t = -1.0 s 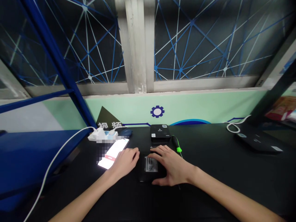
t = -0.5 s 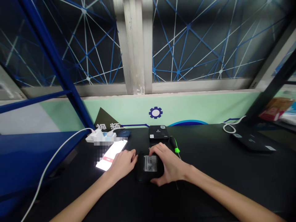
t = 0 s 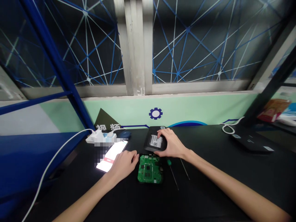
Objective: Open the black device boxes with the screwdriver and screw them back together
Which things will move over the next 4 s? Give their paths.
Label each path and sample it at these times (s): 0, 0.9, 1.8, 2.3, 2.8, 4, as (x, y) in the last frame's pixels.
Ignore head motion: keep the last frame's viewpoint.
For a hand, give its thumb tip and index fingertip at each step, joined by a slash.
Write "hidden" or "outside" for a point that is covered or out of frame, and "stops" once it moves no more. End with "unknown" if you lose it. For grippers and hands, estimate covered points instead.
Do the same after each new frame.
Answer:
green circuit board: (150, 170) (150, 170) (150, 170) (150, 169) (150, 165) (152, 160)
left hand: (137, 154)/(133, 163) (139, 155)/(134, 165) (137, 153)/(136, 157) (136, 152)/(133, 157) (135, 153)/(132, 159) (136, 161)/(134, 165)
right hand: (157, 153)/(159, 139) (156, 144)/(156, 134) (159, 164)/(157, 165) (159, 163)/(157, 164) (160, 162)/(157, 161) (161, 158)/(162, 160)

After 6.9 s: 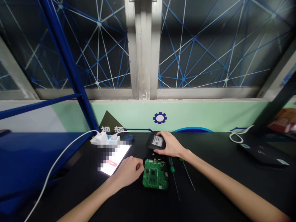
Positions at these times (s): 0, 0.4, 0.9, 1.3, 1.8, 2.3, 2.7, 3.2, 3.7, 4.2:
black device cover with white label: (157, 142) (157, 140) (159, 161) (157, 168) (156, 171) stops
right hand: (156, 151)/(157, 137) (156, 148)/(158, 134) (162, 174)/(159, 152) (160, 185)/(156, 160) (159, 190)/(156, 164) (158, 193)/(154, 166) (158, 193)/(152, 164) (158, 194)/(152, 165) (155, 182)/(149, 163) (152, 180)/(144, 159)

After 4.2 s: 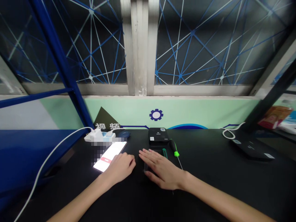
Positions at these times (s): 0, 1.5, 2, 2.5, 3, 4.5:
right hand: (146, 176)/(139, 156) (145, 182)/(137, 162) (146, 186)/(137, 163) (161, 155)/(153, 150) (161, 186)/(152, 151) (162, 177)/(152, 168)

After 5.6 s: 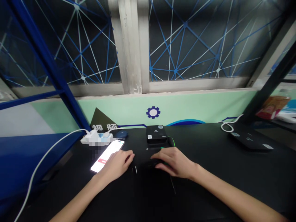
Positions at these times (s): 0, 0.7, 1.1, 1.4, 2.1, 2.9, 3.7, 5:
lime green and black screwdriver: (175, 151) (175, 151) (175, 151) (175, 151) (175, 152) (172, 136) (170, 138) (167, 137)
left hand: (134, 154)/(128, 164) (139, 158)/(135, 157) (140, 162)/(137, 158) (139, 162)/(137, 158) (139, 161)/(137, 158) (137, 153)/(129, 162) (133, 149)/(128, 156) (133, 150)/(130, 154)
right hand: (156, 167)/(152, 159) (153, 149)/(157, 156) (156, 146)/(155, 151) (165, 140)/(172, 147) (171, 143)/(175, 145) (173, 128)/(174, 130) (172, 130)/(169, 132) (170, 130)/(169, 133)

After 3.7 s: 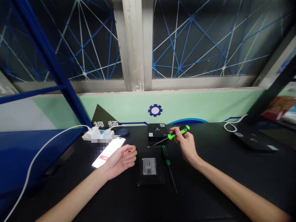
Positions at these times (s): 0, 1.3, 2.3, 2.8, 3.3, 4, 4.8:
lime green and black screwdriver: (172, 136) (170, 136) (166, 141) (167, 141) (166, 141) (167, 140) (164, 143)
left hand: (135, 147)/(129, 153) (135, 148)/(132, 151) (135, 147)/(136, 152) (137, 150)/(139, 156) (138, 149)/(140, 156) (139, 150)/(141, 158) (136, 147)/(136, 154)
right hand: (175, 128)/(172, 130) (172, 129)/(172, 131) (168, 131)/(167, 137) (168, 131)/(167, 137) (168, 132)/(167, 137) (170, 131)/(169, 135) (167, 134)/(166, 138)

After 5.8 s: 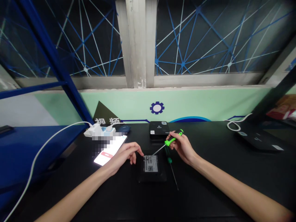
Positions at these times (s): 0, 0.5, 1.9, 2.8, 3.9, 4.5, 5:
black device cover with white label: (151, 166) (151, 166) (150, 152) stops
lime green and black screwdriver: (168, 142) (172, 138) (177, 133) (174, 134) (175, 139) (177, 140) (171, 137)
left hand: (140, 147)/(141, 154) (142, 149)/(141, 158) (141, 147)/(140, 151) (141, 152)/(143, 147) (135, 140)/(128, 150) (138, 143)/(132, 153) (144, 155)/(143, 160)
right hand: (170, 132)/(170, 137) (174, 128)/(174, 133) (180, 124)/(182, 127) (178, 126)/(179, 128) (179, 128)/(181, 132) (180, 129)/(182, 132) (177, 130)/(176, 133)

